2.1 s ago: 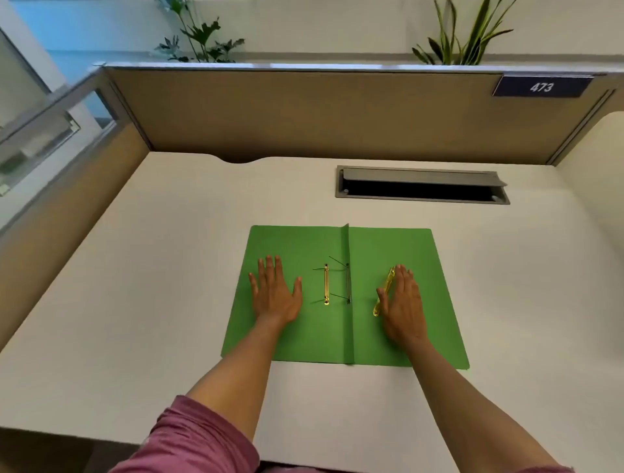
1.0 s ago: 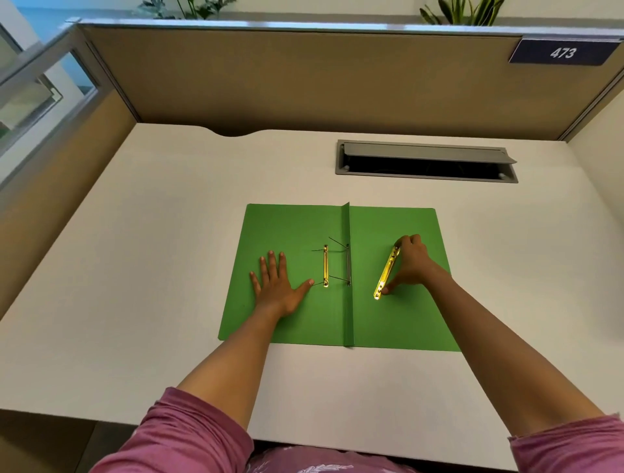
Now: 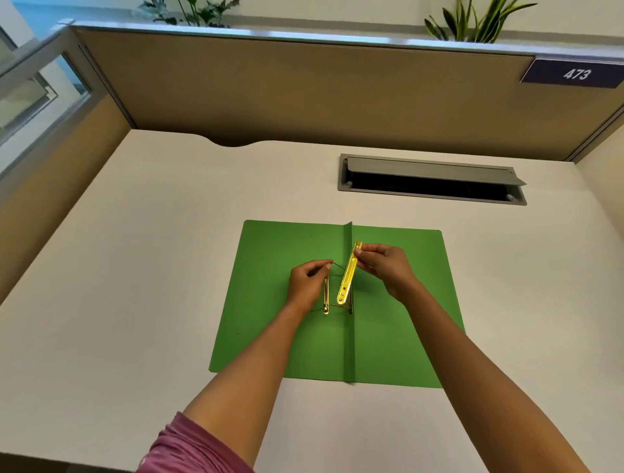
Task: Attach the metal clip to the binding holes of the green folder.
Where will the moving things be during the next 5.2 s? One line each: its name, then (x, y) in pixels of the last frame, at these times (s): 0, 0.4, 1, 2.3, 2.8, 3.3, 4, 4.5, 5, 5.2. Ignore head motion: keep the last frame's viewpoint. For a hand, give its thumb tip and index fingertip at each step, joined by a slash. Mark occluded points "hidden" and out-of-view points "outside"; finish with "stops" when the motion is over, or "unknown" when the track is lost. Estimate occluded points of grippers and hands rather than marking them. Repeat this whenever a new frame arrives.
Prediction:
gold metal clip bar: (349, 274) (337, 277) (336, 282) (333, 285) (336, 286) (342, 288) (351, 292) stops
left hand: (328, 268)/(327, 264) (332, 271)/(332, 265) (332, 271)/(332, 266) (332, 278)/(334, 281) (335, 278)/(335, 281) (340, 281)/(337, 284) (348, 291)/(347, 288) (356, 301)/(350, 288) stops
right hand: (357, 255)/(355, 252) (341, 258)/(339, 254) (339, 262)/(336, 260) (336, 310)/(334, 308) (341, 306)/(336, 305) (353, 308)/(352, 302) (356, 298)/(355, 306) (356, 319)/(354, 315) (360, 314)/(355, 316) (362, 316)/(355, 307)

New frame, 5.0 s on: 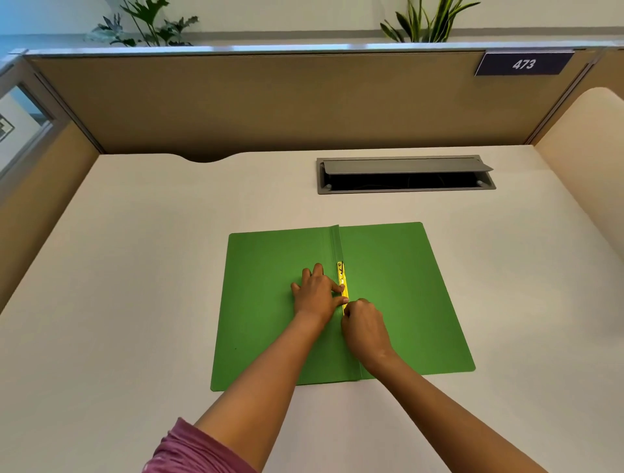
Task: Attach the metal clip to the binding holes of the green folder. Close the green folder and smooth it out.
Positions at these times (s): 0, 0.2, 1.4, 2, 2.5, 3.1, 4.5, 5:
left hand: (348, 300)/(340, 288) (347, 300)/(341, 289) (351, 302)/(340, 291) (350, 302)/(340, 292) (349, 301)/(341, 290) (350, 301)/(341, 290) (275, 281)/(252, 280) (235, 292)/(208, 309)
right hand: (355, 312)/(350, 315) (357, 314)/(349, 305) (345, 327)/(349, 326) (343, 283)/(344, 276) (339, 270)/(339, 267) (336, 261)/(339, 258) (380, 310)/(385, 288) (380, 311)/(385, 289)

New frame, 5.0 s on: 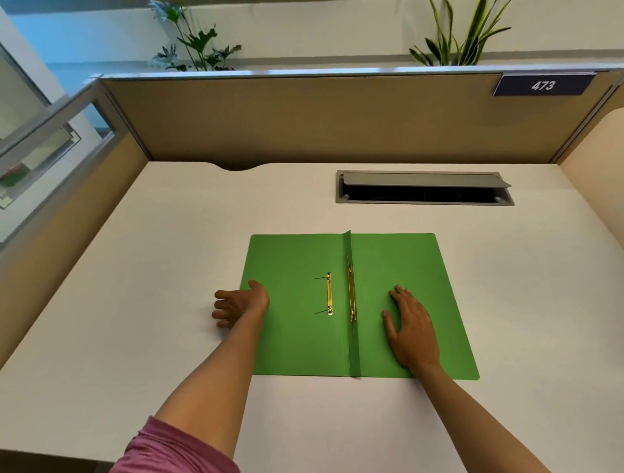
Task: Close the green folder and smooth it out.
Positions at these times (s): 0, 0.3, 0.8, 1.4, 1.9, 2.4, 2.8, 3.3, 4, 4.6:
green paper folder: (348, 303) (348, 303) (345, 299) (387, 297) (407, 289) (404, 306) (398, 306) (397, 305) (399, 297) (331, 263)
left hand: (252, 284)/(227, 299) (249, 285)/(224, 294) (255, 222)/(252, 233) (332, 189)/(352, 220) (372, 240)/(365, 255) (377, 307)/(369, 282) (376, 308)/(369, 284) (380, 311)/(343, 285) (370, 300)/(364, 285) (298, 269)/(294, 259)
right hand: (386, 313)/(392, 293) (385, 313)/(392, 293) (386, 313)/(392, 294) (398, 235)/(389, 242) (448, 222)/(428, 241) (436, 275)/(456, 266) (421, 302)/(446, 285) (419, 299)/(446, 281) (416, 297)/(443, 280) (363, 279)/(383, 269)

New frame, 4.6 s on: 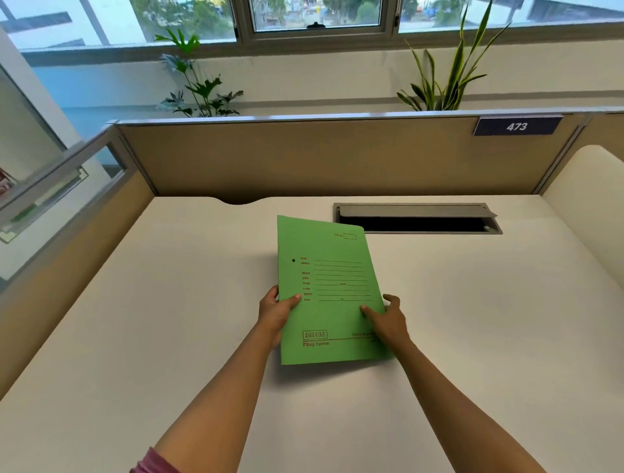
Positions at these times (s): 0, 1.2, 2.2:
green paper folder: (330, 293) (264, 253) (263, 251)
left hand: (298, 298)/(294, 289) (253, 291)/(229, 268) (257, 296)/(242, 271)
right hand: (361, 308)/(380, 297) (298, 281)/(306, 264) (294, 295)/(298, 272)

